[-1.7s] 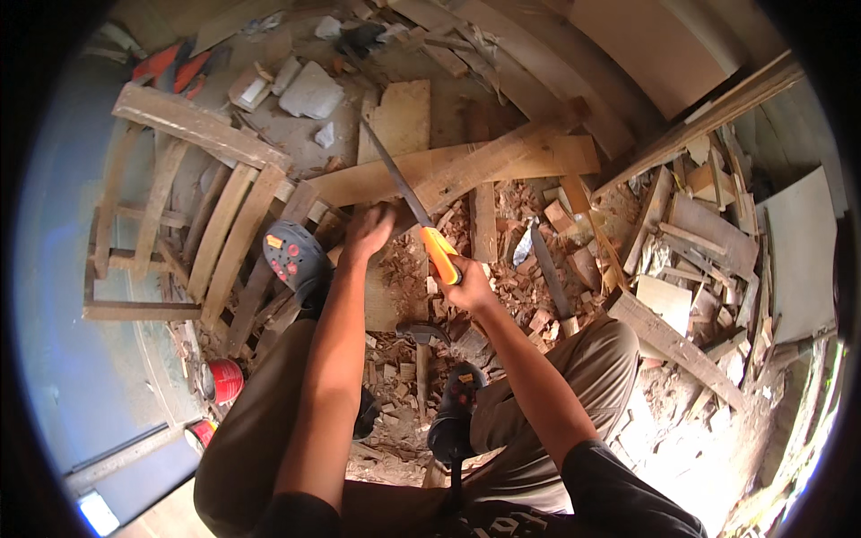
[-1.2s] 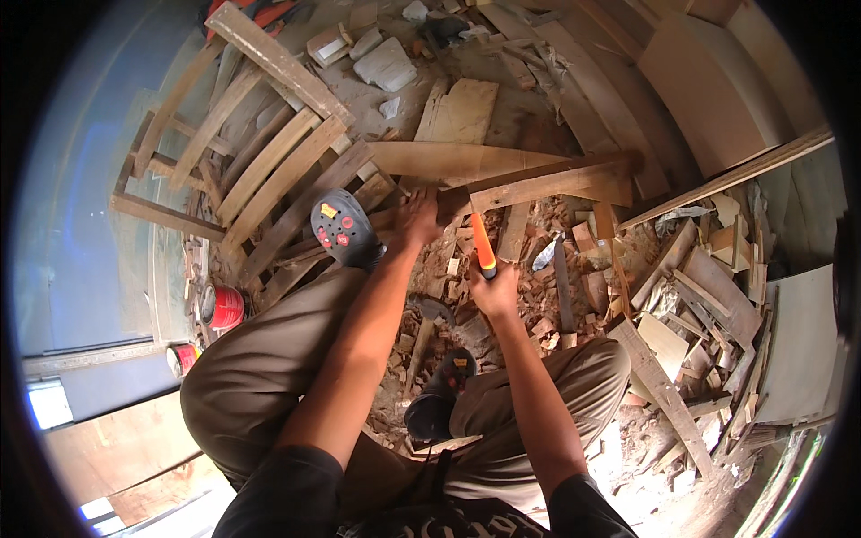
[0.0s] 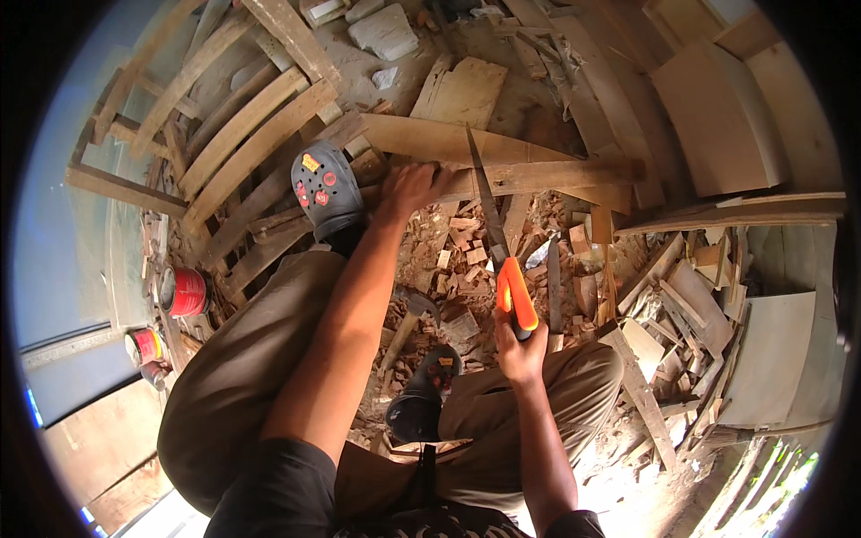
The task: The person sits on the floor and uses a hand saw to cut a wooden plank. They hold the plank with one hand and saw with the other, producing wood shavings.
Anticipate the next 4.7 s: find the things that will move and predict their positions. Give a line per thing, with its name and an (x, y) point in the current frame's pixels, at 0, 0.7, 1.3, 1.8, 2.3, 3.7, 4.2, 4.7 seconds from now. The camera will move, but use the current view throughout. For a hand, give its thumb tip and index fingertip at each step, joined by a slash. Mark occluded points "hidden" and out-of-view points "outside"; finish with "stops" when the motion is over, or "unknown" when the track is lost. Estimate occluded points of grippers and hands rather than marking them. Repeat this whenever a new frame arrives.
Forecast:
hand saw with orange handle: (496, 239) (497, 277) (502, 294) (476, 161) (490, 210) (500, 289) (487, 200) (470, 168)
left hand: (453, 171)/(431, 173) (440, 152)/(425, 172) (433, 153)/(423, 175) (433, 152)/(426, 172) (438, 151)/(429, 173) (427, 150)/(421, 169) stops
right hand: (498, 320)/(495, 325) (497, 361)/(505, 364) (499, 347)/(500, 334) (469, 215)/(474, 218) (493, 296)/(495, 301) (498, 344)/(499, 340) (491, 270)/(495, 268) (472, 250)/(480, 256)

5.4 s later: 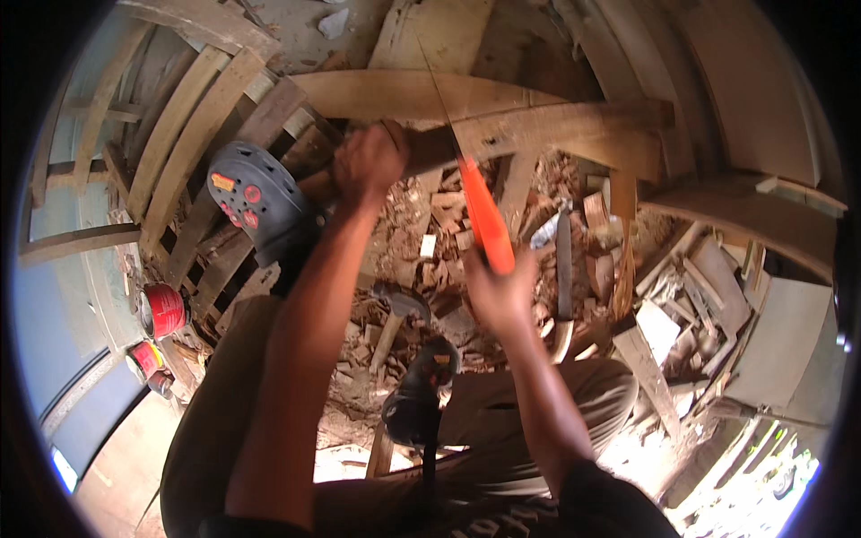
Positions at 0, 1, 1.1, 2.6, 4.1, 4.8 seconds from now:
hand saw with orange handle: (463, 161) (495, 303) (495, 298) (464, 146) (549, 370) (542, 363)
left hand: (391, 117)/(385, 140) (384, 128)/(377, 148) (385, 129)/(378, 148) (395, 123)/(393, 144) (403, 163)/(396, 128) (387, 156)/(383, 120)
right hand: (475, 284)/(480, 287) (486, 338)/(495, 313) (499, 361)/(507, 331) (462, 240)/(466, 243) (526, 430)/(532, 435) (520, 429)/(525, 431)

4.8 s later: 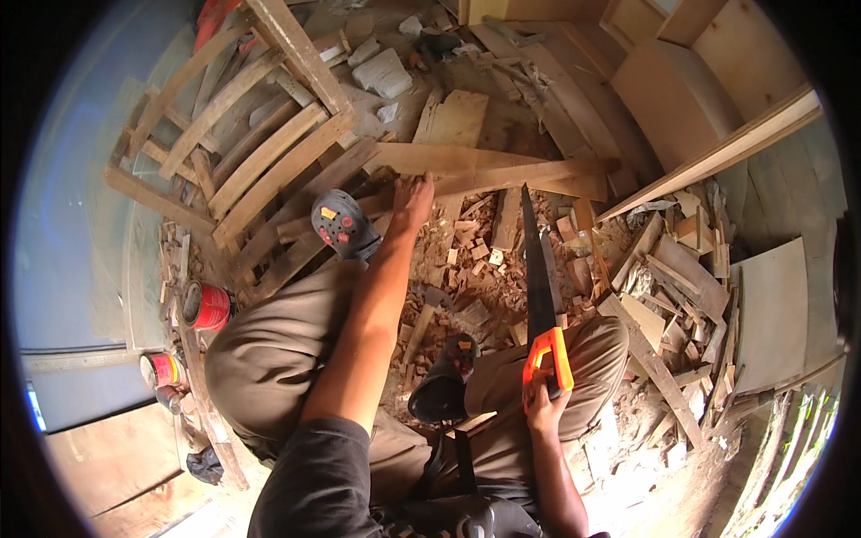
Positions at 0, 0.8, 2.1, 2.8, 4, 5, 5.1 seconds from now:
hand saw with orange handle: (541, 307) (535, 299) (517, 303) (518, 307) (503, 247) (492, 229) (493, 244)
long narrow wooden plank: (451, 186) (444, 203) (452, 208) (451, 198) (456, 185) (455, 197) (453, 198)
left hand: (425, 197)/(423, 173) (439, 239)/(430, 200) (445, 239)/(438, 202) (439, 222)/(438, 183) (452, 184)/(432, 168) (444, 180)/(435, 191) (444, 179)/(437, 188)
right hand: (536, 373)/(540, 375) (534, 363)/(536, 365) (517, 372)/(513, 378) (518, 374)/(516, 383) (511, 311)/(511, 322) (492, 284)/(494, 288) (494, 307)/(495, 313)

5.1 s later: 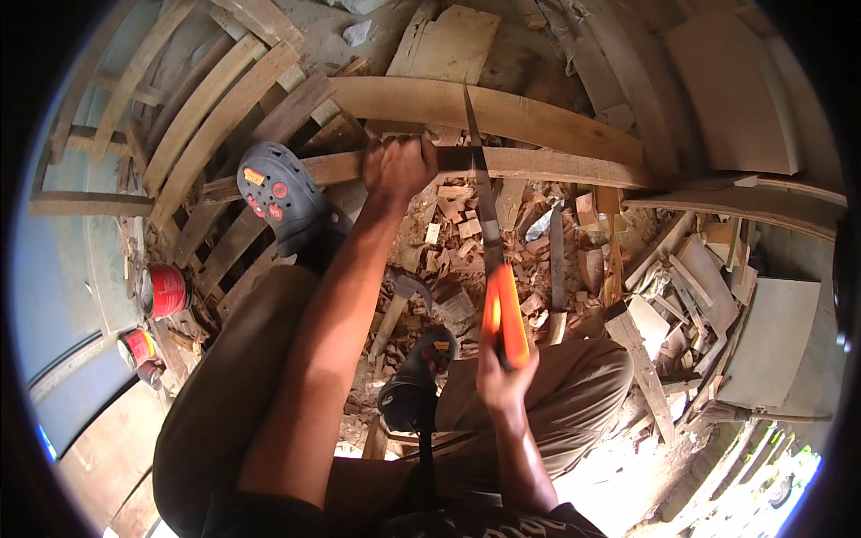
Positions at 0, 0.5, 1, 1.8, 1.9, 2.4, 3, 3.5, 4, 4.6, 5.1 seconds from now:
hand saw with orange handle: (492, 245) (489, 198) (487, 186) (487, 269) (490, 272) (485, 168) (476, 167) (477, 151) (489, 227) (483, 153) (484, 125)
long narrow wooden plank: (443, 160) (444, 158) (442, 151) (443, 164) (440, 162) (442, 157) (438, 153) (444, 137) (431, 124) (441, 130) (446, 130)
left hand: (431, 134)/(420, 142) (427, 132)/(416, 150) (421, 129)/(410, 150) (424, 131)/(409, 155) (421, 128)/(408, 150) (423, 129)/(414, 150) (424, 116)/(410, 128) (412, 104)/(401, 124) (409, 92)/(400, 114) (413, 103)/(402, 124) (425, 102)/(412, 119)
right hand: (482, 337)/(483, 343) (489, 273)/(488, 284) (486, 276)/(485, 279) (482, 351)/(479, 357) (484, 339)/(479, 339) (480, 246)/(473, 255) (465, 239)/(462, 251) (467, 237)/(468, 236) (487, 318)/(487, 319) (487, 231)/(482, 244) (471, 195)/(474, 211)

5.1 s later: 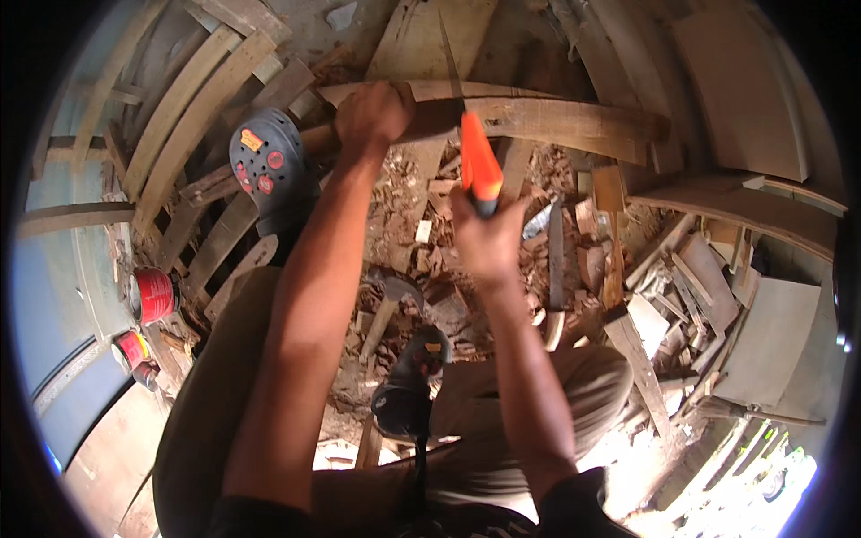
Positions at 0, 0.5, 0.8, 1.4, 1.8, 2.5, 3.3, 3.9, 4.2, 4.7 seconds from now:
hand saw with orange handle: (464, 114) (467, 218) (463, 99) (482, 255) (448, 132) (451, 144) (458, 132) (473, 181) (482, 272) (486, 255)
long narrow wooden plank: (425, 120) (403, 123) (419, 119) (403, 125) (405, 118) (407, 116) (405, 117) (407, 125) stops
left hand: (400, 91)/(387, 110) (390, 82)/(379, 103) (413, 78)/(395, 96) (406, 78)/(392, 99) (396, 75)/(381, 95) (405, 83)/(385, 107) (407, 85)/(398, 112) (406, 88)/(397, 115) (397, 89)/(388, 113) (398, 93)/(394, 118)
right hand: (452, 193)/(457, 210) (461, 316)/(465, 303) (463, 172)/(464, 180) (477, 301)/(494, 262) (437, 212)/(449, 228) (461, 198)/(459, 197) (481, 190)/(469, 202) (505, 264)/(503, 262) (499, 361)/(491, 367) (519, 323)/(511, 306)

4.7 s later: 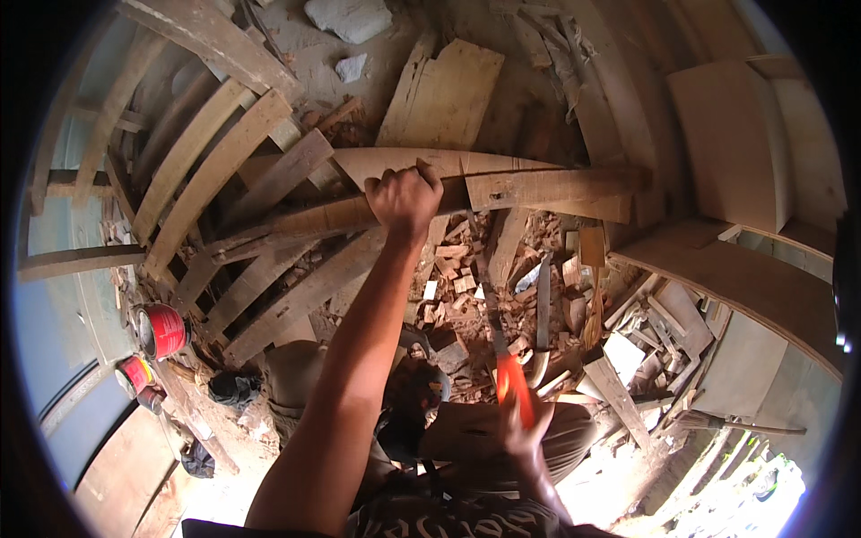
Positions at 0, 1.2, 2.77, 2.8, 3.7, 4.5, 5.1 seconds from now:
hand saw with orange handle: (495, 327) (476, 257) (468, 194) (466, 194) (487, 323) (486, 304) (479, 202)
right hand: (518, 382)/(512, 366) (480, 323)/(481, 320) (456, 259)/(463, 258) (452, 257)/(455, 256) (493, 391)/(502, 359) (488, 382)/(491, 356) (480, 275)/(476, 269)

